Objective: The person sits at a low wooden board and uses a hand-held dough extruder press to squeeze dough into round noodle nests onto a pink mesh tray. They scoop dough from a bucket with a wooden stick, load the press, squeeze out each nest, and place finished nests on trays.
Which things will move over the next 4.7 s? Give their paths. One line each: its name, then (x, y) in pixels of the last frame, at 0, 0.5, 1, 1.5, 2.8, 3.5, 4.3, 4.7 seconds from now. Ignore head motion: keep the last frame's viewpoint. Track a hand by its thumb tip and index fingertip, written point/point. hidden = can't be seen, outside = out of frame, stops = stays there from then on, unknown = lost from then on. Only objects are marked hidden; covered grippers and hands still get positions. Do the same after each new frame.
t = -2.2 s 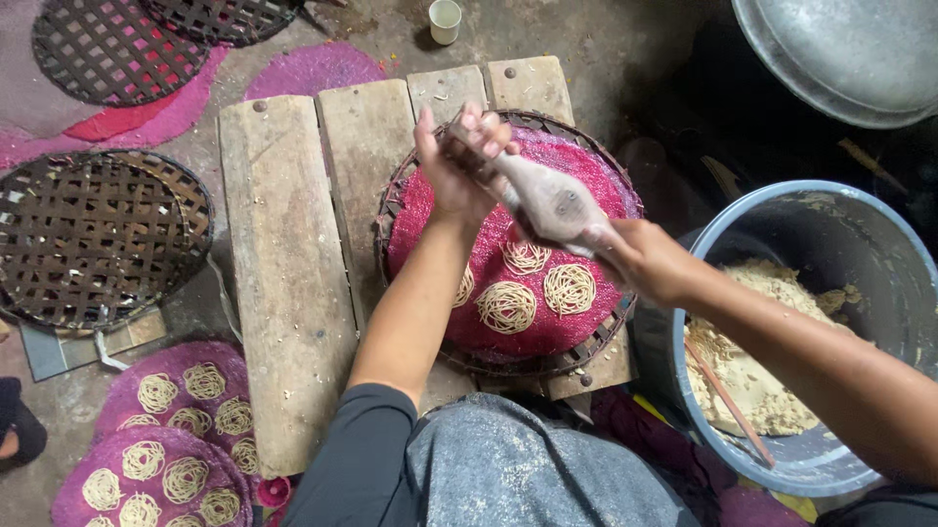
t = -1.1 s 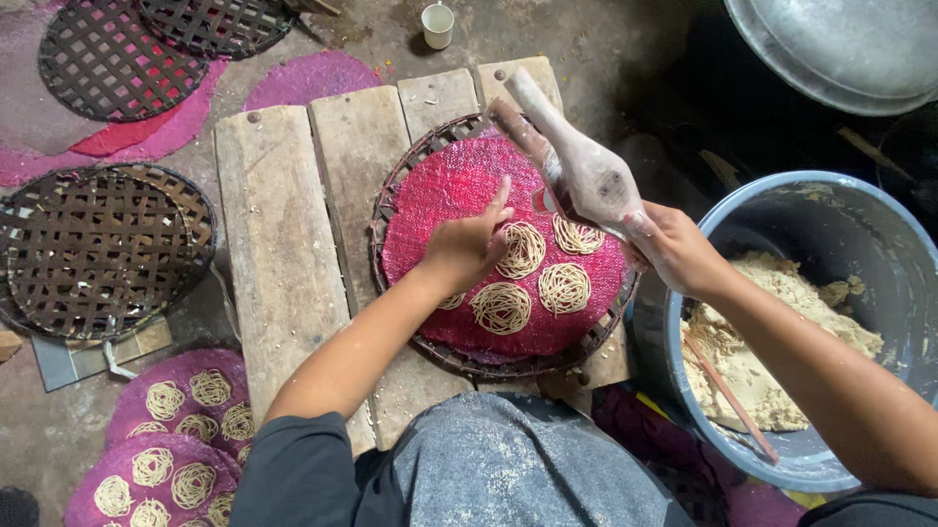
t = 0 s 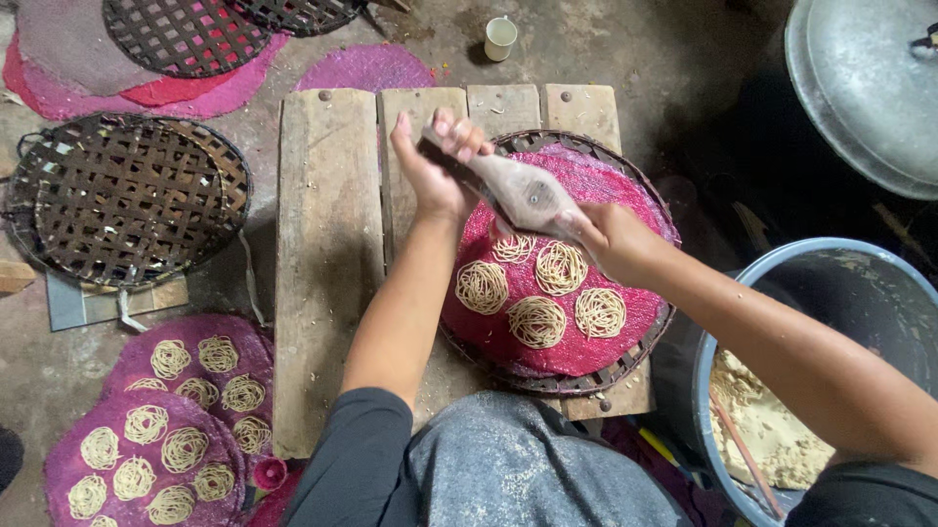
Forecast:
wooden dough extruder press: (528, 196) (558, 187) (583, 171) (654, 240) (716, 294) (719, 301) (775, 452) (761, 439)
left hand: (398, 106)/(440, 136) (451, 94)/(516, 116) (503, 194)/(509, 171) (486, 244)/(514, 222) (495, 248)/(509, 239) (497, 244)/(511, 241) (722, 456)/(741, 441) (729, 373)/(748, 355)
right hand: (564, 216)/(562, 224) (598, 206)/(591, 205) (614, 198)/(599, 203) (696, 301)/(638, 294) (741, 355)/(673, 342) (743, 362)/(673, 346) (840, 526)/(830, 436) outside

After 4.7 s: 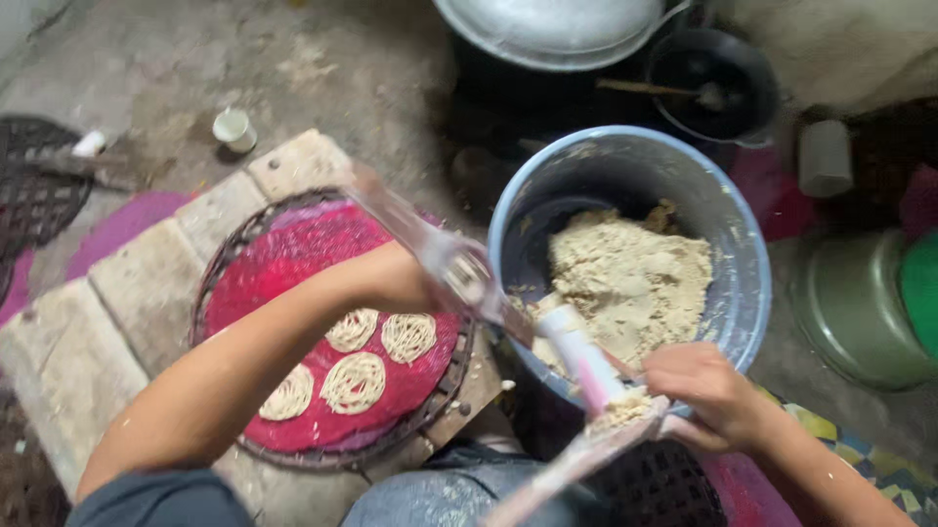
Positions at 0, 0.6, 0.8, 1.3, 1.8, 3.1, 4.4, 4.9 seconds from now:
wooden dough extruder press: (535, 344) (572, 283) (561, 273) (548, 275) (529, 258) (550, 243) (554, 267) (555, 269)
wooden stick: (604, 347) (604, 347) (604, 347) (604, 347) (604, 347) (610, 304) (584, 349) (557, 336)
left hand: (473, 308)/(488, 280) (540, 334)/(547, 328) (550, 322)/(552, 317) (550, 320)/(532, 230) (536, 300)/(505, 210) (557, 270)/(537, 231) (560, 286)/(546, 258) (562, 283)/(550, 236)
right hand: (647, 419)/(650, 392) (604, 281)/(619, 247) (595, 264)/(612, 252) (611, 238)/(607, 229) (555, 245)/(554, 232) (617, 313)/(621, 319) (598, 353)/(601, 367) (566, 339)/(568, 370)

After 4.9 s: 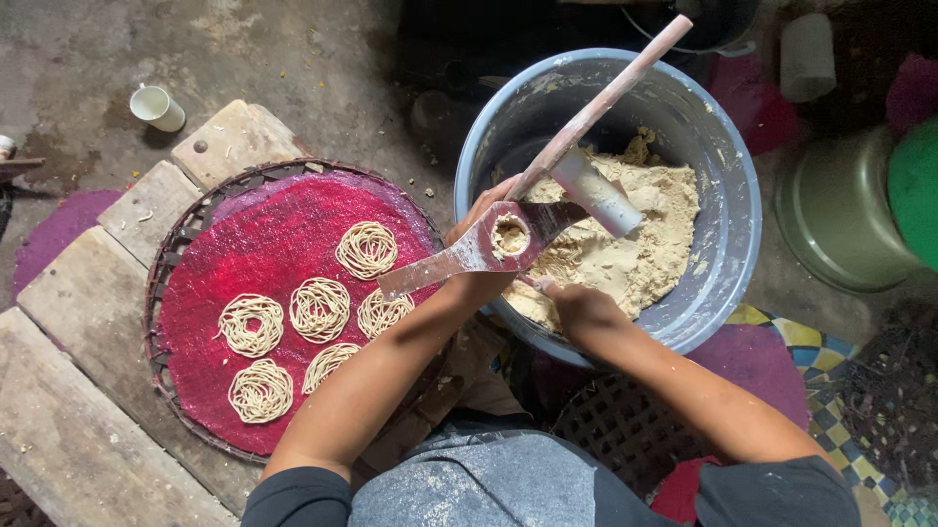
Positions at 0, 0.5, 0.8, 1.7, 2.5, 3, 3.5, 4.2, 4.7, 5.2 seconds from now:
wooden dough extruder press: (531, 220) (483, 162) (488, 187) (492, 192) (499, 178) (518, 212) (518, 201) (547, 136) (450, 119) (278, 352)
wooden stick: (542, 285) (602, 293) (625, 280) (607, 301) (671, 225) (628, 253) (624, 252) (606, 211) (564, 263) (564, 263)
left hand: (540, 233)/(521, 184) (508, 183)/(488, 144) (490, 213)/(480, 165) (494, 208)/(479, 159) (507, 223)/(495, 164) (526, 247)/(522, 190) (525, 227)/(521, 167) (534, 161)/(499, 68) (453, 177)/(457, 156) (320, 380)/(293, 342)
right hand: (552, 288)/(558, 318) (628, 315)/(605, 281) (636, 289)/(624, 270) (627, 317)/(604, 293) (681, 238)/(689, 233) (605, 242)/(581, 229) (619, 245)/(601, 235) (608, 228)/(600, 198) (573, 237)/(585, 175) (308, 337)/(222, 264)

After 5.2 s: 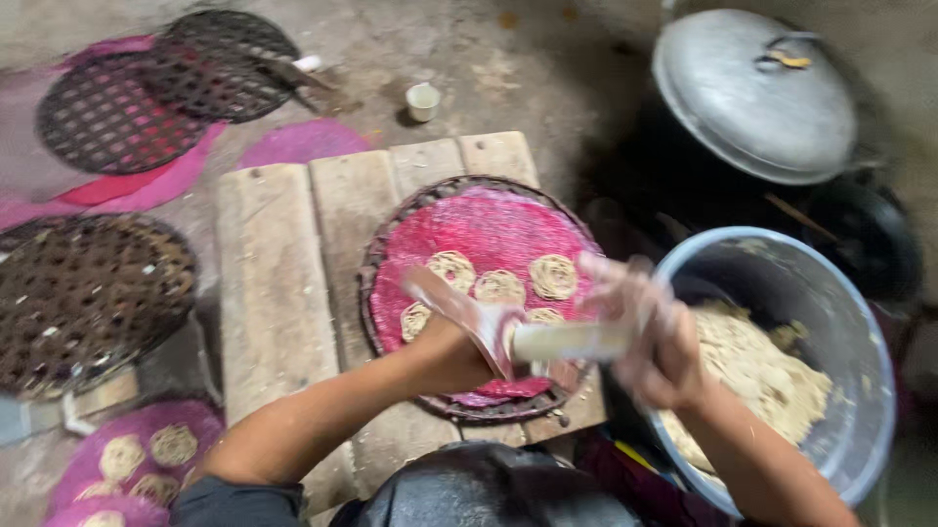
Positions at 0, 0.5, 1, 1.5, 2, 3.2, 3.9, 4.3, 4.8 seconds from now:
wooden dough extruder press: (550, 337) (534, 333) (640, 347) (606, 302) (472, 323) (438, 296) (472, 271) (481, 251) (439, 222)
round woven bamboo tray: (481, 299) (481, 299) (489, 295) (461, 275) (469, 286) stops
pink mesh sheet with noodle nests: (484, 296) (484, 296) (491, 294) (461, 272) (473, 282) stops
left hand: (520, 373)/(520, 334) (515, 371)/(532, 344) (458, 173)/(464, 162) (338, 283)/(314, 225) (316, 247)/(400, 198) (301, 245)/(329, 240) (391, 256)/(422, 265) (364, 249)/(391, 221) (293, 156)/(334, 171)
right hand: (627, 343)/(647, 274) (577, 379)/(556, 314) (606, 419)/(597, 367) (574, 375)/(585, 327) (529, 332)/(513, 402) (488, 310)/(494, 332) (515, 291)/(508, 301) (528, 272)/(519, 303) (482, 238)/(504, 274)

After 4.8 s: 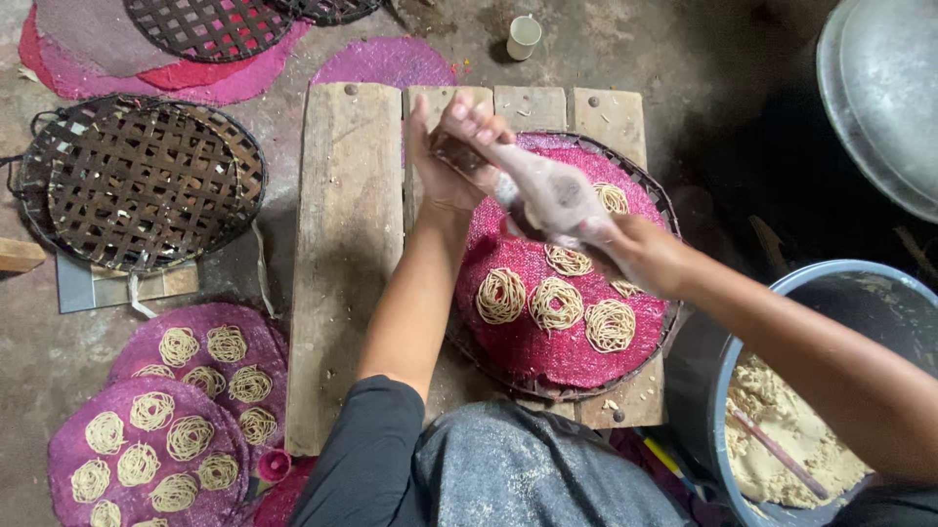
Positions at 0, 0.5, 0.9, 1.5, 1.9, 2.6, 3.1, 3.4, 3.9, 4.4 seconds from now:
wooden dough extruder press: (551, 198) (542, 189) (567, 180) (576, 168) (632, 203) (698, 274) (709, 284) (716, 290) (764, 304) (751, 285)
left hand: (410, 91)/(454, 117) (400, 79)/(447, 104) (437, 79)/(479, 91) (499, 183)/(496, 152) (501, 223)/(531, 208) (489, 212)/(502, 199) (480, 236)/(496, 217) (497, 233)/(516, 214) (443, 207)/(450, 192) (461, 205)/(458, 198)
right hand: (591, 223)/(600, 266) (581, 215)/(587, 260) (603, 206)/(600, 229) (606, 200)/(592, 214) (676, 253)/(617, 252) (732, 333)/(655, 289) (736, 345)/(663, 295) (742, 354)/(673, 298) (764, 367)/(716, 309) (750, 345)/(697, 290)

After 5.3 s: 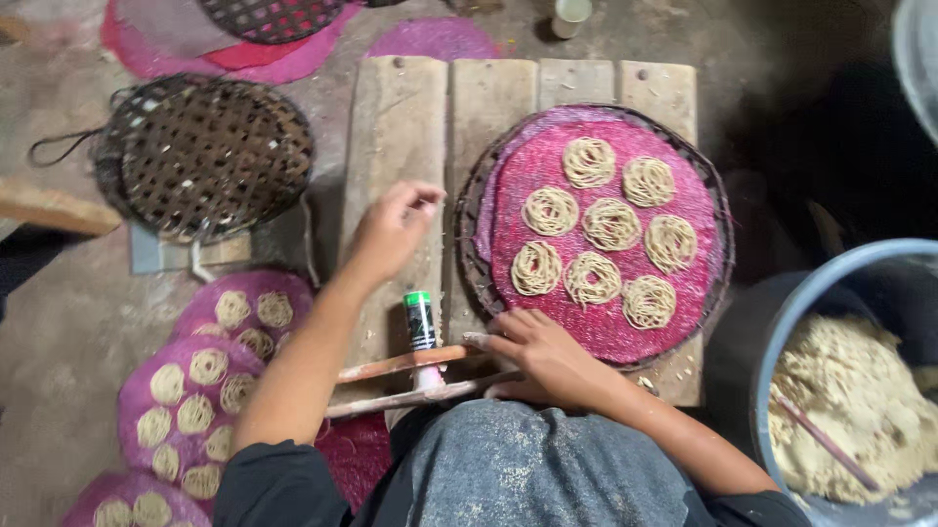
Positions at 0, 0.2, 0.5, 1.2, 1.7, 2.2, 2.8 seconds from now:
pink mesh sheet with noodle nests: (598, 234) (598, 234) (598, 234) (569, 230) (576, 225) (568, 216) (566, 191)
left hand: (429, 208)/(435, 193) (481, 229)/(478, 209) (495, 222)/(485, 216) (476, 184)/(470, 159) (481, 168)/(478, 162) (469, 181)/(463, 168) (458, 157)/(461, 152)
right hand: (495, 394)/(484, 341) (585, 322)/(599, 277) (736, 292)/(747, 268) (697, 266)/(706, 253) (703, 240)/(712, 236) (719, 265)/(769, 246) (760, 264)/(751, 237)

